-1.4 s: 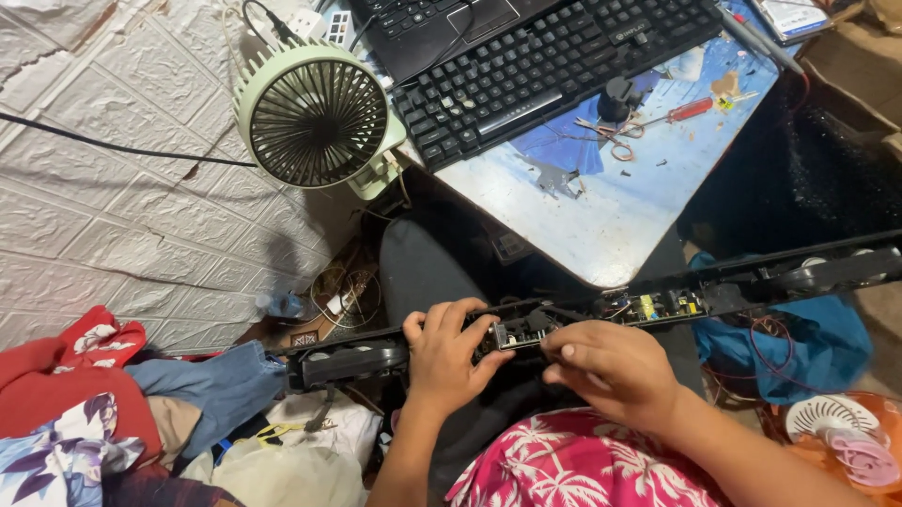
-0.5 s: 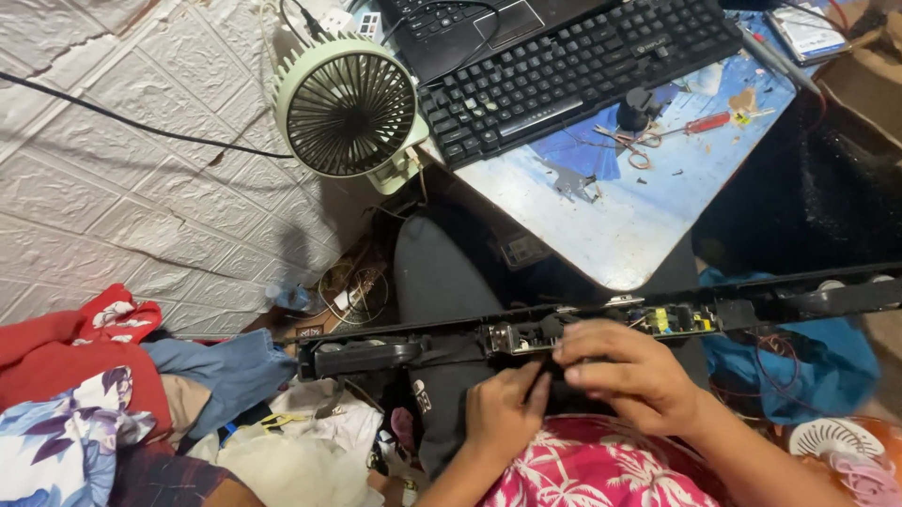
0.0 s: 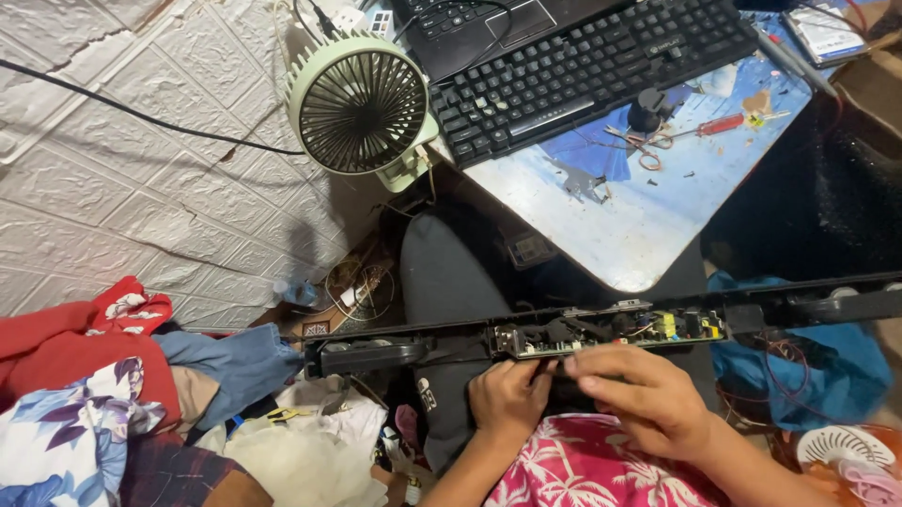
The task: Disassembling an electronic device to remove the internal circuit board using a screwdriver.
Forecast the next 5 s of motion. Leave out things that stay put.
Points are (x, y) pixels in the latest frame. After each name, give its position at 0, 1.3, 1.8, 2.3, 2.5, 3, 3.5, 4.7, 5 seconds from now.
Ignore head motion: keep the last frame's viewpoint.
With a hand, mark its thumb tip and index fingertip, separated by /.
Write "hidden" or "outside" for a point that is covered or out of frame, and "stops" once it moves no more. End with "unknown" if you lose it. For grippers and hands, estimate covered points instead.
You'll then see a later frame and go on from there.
long black soundbar casing: (609, 318) (612, 315) (609, 309) (613, 305) (613, 303) (615, 311) (613, 312) (628, 315) (628, 315)
clear-handled screwdriver: (564, 366) (570, 355) (575, 355) (580, 351) (577, 347) (573, 348) (578, 356) (663, 326) (750, 197)
left hand: (549, 363)/(543, 365) (555, 355)/(546, 356) (551, 354)/(539, 357) (554, 348)/(540, 351) (549, 353)/(539, 357) (550, 358)/(543, 354) (548, 356)/(543, 352) (565, 365)/(551, 378) (592, 207)/(587, 206)
right hand: (608, 397)/(580, 379) (607, 370)/(587, 347) (598, 385)/(580, 378) (596, 382)/(585, 357) (587, 389)/(581, 344) (599, 373)/(582, 337) (576, 395)/(586, 352) (707, 327)/(740, 281) (816, 192)/(869, 188)

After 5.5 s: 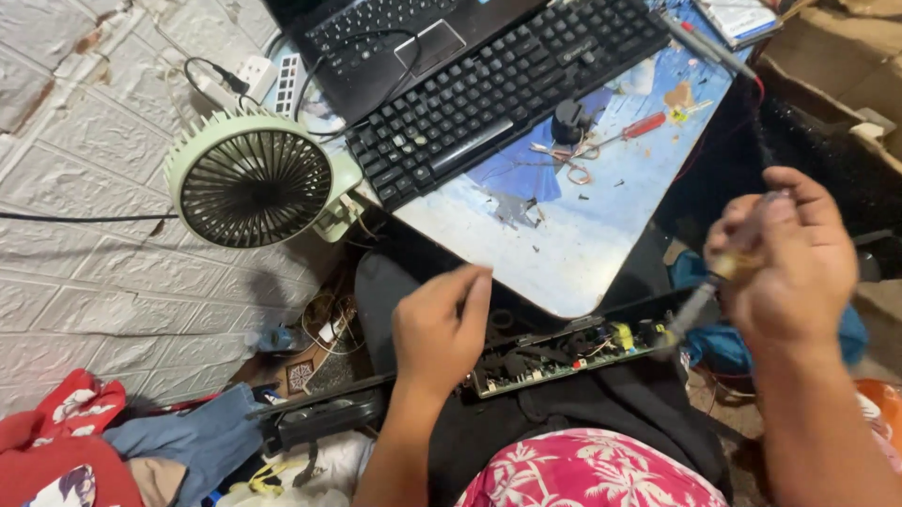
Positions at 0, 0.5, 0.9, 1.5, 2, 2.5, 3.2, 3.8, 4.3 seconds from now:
green circuit board: (575, 358) (576, 362) (580, 367) (579, 389) (581, 395) (579, 388) stops
left hand: (483, 282)/(492, 269) (486, 415)/(468, 373) (486, 399)/(474, 375) (484, 415)/(470, 395) (488, 424)/(480, 414) (493, 421)/(478, 399) (468, 411)/(458, 383) (493, 425)/(473, 395) (495, 404)/(529, 378)
right hand: (773, 197)/(773, 179) (684, 362)/(677, 320) (670, 358)/(667, 332) (678, 398)/(679, 374) (676, 397)/(676, 378) (680, 383)/(677, 369) (671, 375)/(673, 358) stops

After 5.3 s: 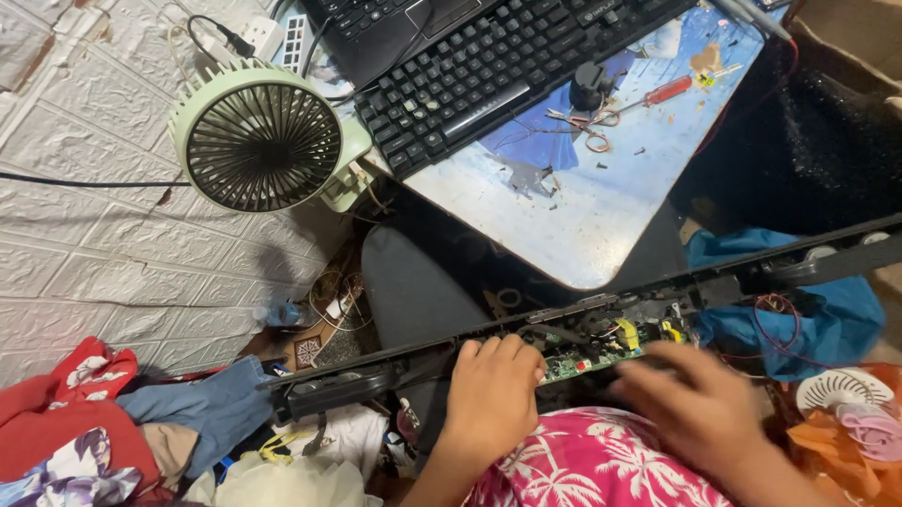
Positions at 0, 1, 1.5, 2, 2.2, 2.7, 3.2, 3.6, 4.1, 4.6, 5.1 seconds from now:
left hand: (530, 374)/(536, 376) (538, 369)/(536, 370) (535, 374)/(538, 372) (537, 379)/(538, 374) (535, 379)/(538, 369) (500, 347)/(505, 339) (480, 360)/(479, 347) (530, 404)/(515, 346) (467, 387)/(480, 392) (453, 374)/(469, 355) (462, 350)/(476, 343)
right hand: (622, 396)/(624, 365) (566, 384)/(555, 371) (568, 383)/(554, 370) (568, 383)/(554, 370) (566, 381)/(551, 368) (567, 390)/(556, 377) (587, 381)/(567, 366) (578, 391)/(561, 372) stops

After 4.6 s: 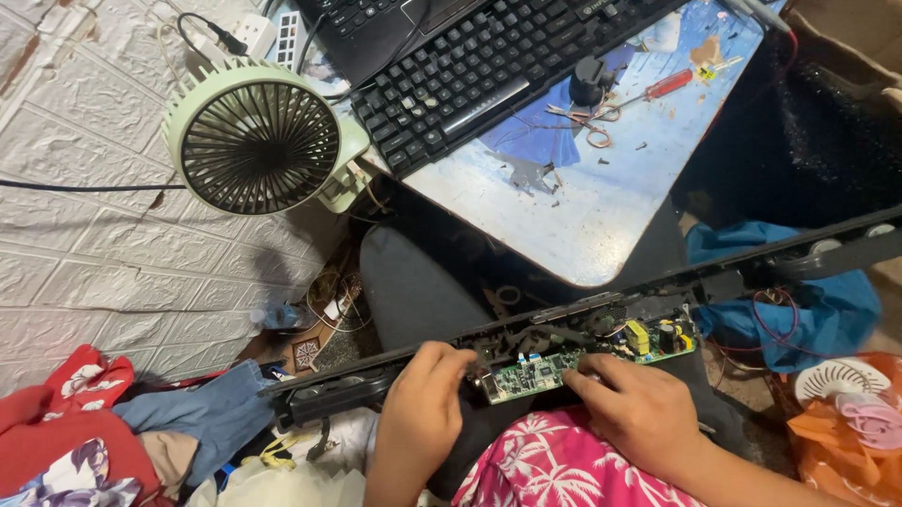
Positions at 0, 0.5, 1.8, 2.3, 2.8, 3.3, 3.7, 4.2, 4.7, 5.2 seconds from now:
left hand: (456, 378)/(472, 358) (465, 354)/(479, 346) (481, 393)/(484, 393) (484, 385)/(481, 386) (484, 377)/(473, 378) (496, 381)/(489, 378) (490, 381)/(484, 390) (490, 386)/(490, 389) (489, 382)/(488, 385) (470, 355)/(479, 356)
right hand: (590, 388)/(569, 374) (589, 391)/(567, 376) (584, 395)/(561, 370) (579, 390)/(552, 369) (577, 385)/(552, 365) (572, 386)/(554, 371) (576, 386)/(553, 370) (569, 389)/(553, 373) (577, 380)/(550, 367) (575, 384)/(554, 369)

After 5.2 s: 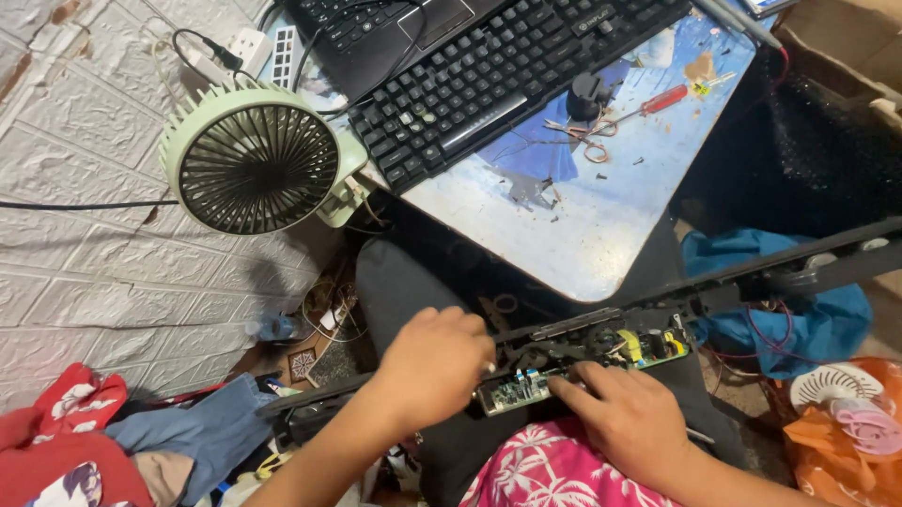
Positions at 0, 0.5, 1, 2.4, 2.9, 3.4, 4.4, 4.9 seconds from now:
green circuit board: (585, 365) (589, 376) (609, 384) (619, 392) stops
left hand: (472, 366)/(481, 367) (508, 380)/(528, 371) (535, 377)/(552, 359) (537, 390)/(552, 363) (546, 387)/(562, 367) (545, 375)/(532, 383) (545, 390)/(540, 384) (541, 391)/(542, 379)
right hand: (577, 395)/(556, 380) (579, 414)/(565, 395) (602, 417)/(588, 404) (603, 436)/(596, 413) (604, 430)/(592, 412) (606, 432)/(596, 414) (604, 425)/(591, 413) (607, 424)/(592, 411)

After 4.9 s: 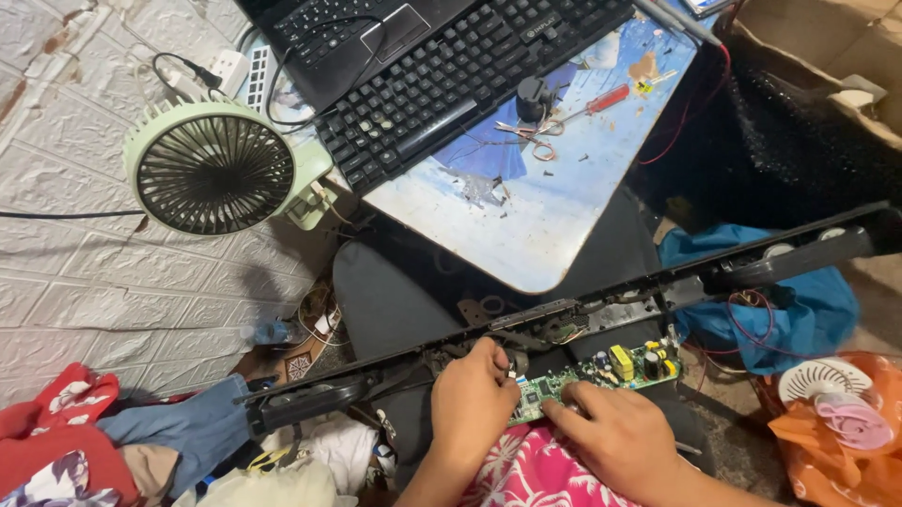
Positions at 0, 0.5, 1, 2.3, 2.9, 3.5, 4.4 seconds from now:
left hand: (500, 386)/(500, 374) (499, 383)/(499, 374) (502, 381)/(499, 374) (525, 384)/(499, 357) (515, 385)/(495, 364) stops

